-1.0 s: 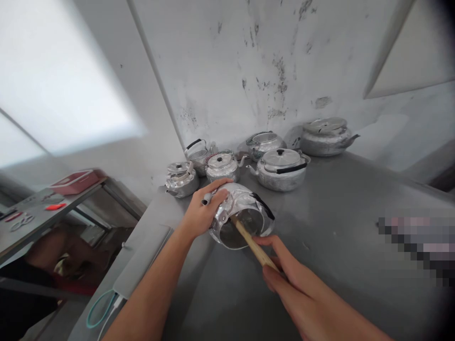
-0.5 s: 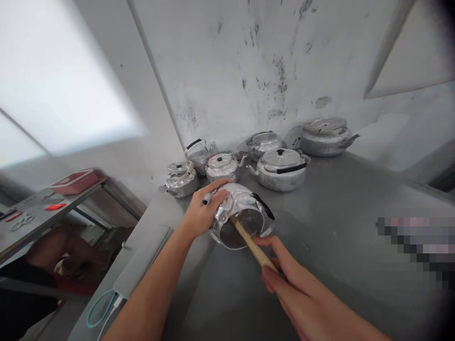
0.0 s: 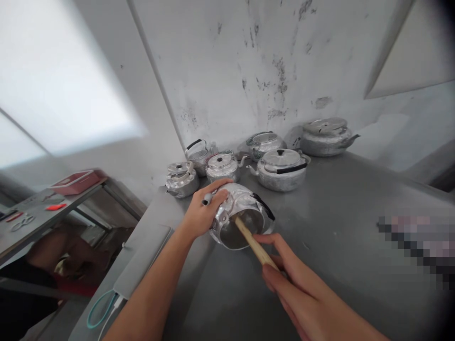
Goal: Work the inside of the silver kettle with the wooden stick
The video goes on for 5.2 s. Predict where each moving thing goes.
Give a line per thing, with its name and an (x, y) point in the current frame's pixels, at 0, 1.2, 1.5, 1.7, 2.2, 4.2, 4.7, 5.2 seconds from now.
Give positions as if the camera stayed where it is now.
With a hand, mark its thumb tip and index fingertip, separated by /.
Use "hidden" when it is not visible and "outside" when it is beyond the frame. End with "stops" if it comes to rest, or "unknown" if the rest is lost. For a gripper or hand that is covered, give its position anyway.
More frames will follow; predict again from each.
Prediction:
lidless silver kettle: (240, 216) (238, 215) (238, 215) (238, 216) (239, 218) (238, 217) (233, 222) (233, 223)
wooden stick: (259, 249) (262, 273) (259, 268) (259, 271) (257, 269) (254, 266) hidden hidden
left hand: (226, 189)/(233, 183) (223, 188)/(230, 183) (224, 188)/(231, 183) (224, 189)/(232, 183) (227, 191)/(234, 184) (213, 189)/(219, 181) (239, 231)/(226, 191) (246, 222)/(240, 185)
right hand: (263, 256)/(253, 241) (257, 270)/(248, 244) (252, 271)/(248, 256) (243, 278)/(242, 278) (240, 278)/(248, 296) (250, 279)/(254, 300) unknown

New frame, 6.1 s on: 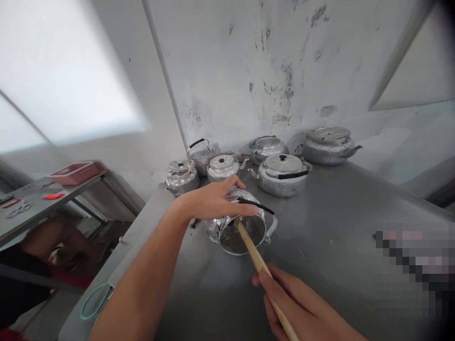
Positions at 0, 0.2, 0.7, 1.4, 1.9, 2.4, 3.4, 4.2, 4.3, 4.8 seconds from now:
wooden stick: (264, 273) (264, 274) (262, 276) (261, 276) (263, 274) (263, 273) (261, 273) (261, 273) (261, 274) (251, 275)
left hand: (259, 212)/(249, 193) (262, 204)/(249, 194) (267, 204)/(257, 197) (269, 205)/(257, 197) (270, 206)/(258, 198) (270, 206)/(260, 197) (271, 206)/(262, 196) (270, 211)/(263, 197) (269, 216)/(264, 199) (267, 223)/(267, 201)
right hand: (254, 268)/(258, 299) (249, 270)/(260, 303) (249, 280)/(250, 309) (247, 280)/(254, 307) (247, 279)/(253, 304) (249, 277)/(257, 300) (250, 277)/(259, 302) (248, 279)/(258, 302) (250, 283)/(256, 303) (243, 320)/(234, 286)

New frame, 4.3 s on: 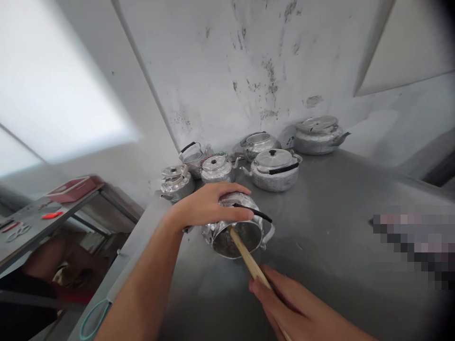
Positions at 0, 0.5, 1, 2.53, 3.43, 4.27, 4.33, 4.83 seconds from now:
wooden stick: (257, 272) (247, 275) (250, 276) (246, 275) stops
right hand: (245, 283)/(253, 303) (240, 323)/(231, 287) (233, 294)/(228, 285) (232, 281)/(239, 307) (231, 279)/(242, 302) (233, 280)/(241, 299) (234, 283)/(240, 302) (236, 281)/(238, 304)

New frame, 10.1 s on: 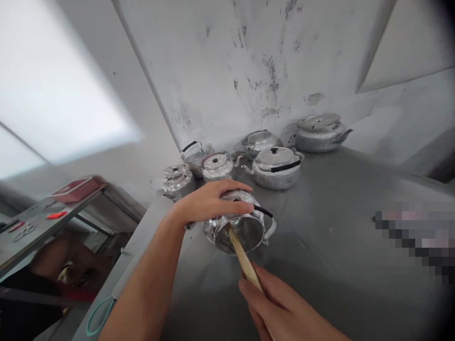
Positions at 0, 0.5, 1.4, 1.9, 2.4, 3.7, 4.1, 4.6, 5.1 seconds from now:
left hand: (255, 206)/(255, 192) (255, 206)/(255, 192) (254, 202)/(254, 191) (254, 201)/(254, 191) (254, 202)/(253, 192) (255, 221)/(262, 199) (258, 219)/(264, 200) (256, 223)/(263, 199) (254, 224)/(261, 200)
right hand: (237, 280)/(242, 298) (241, 271)/(244, 298) (242, 275)/(243, 298) (238, 279)/(244, 295) (241, 273)/(244, 291) (241, 283)/(237, 286) (246, 290)/(235, 258) (242, 277)/(236, 243) (247, 274)/(235, 239)

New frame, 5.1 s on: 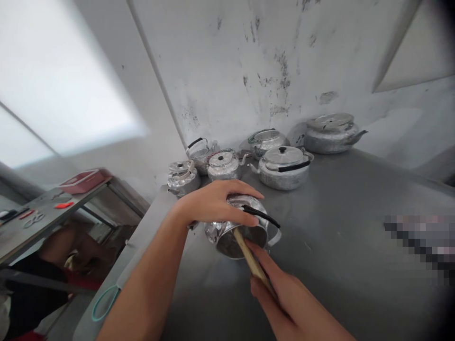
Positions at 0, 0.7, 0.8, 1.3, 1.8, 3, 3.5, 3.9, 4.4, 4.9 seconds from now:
right hand: (251, 273)/(239, 237) (251, 265)/(243, 236) (251, 267)/(242, 238) (255, 268)/(246, 238) (254, 264)/(246, 239) unknown

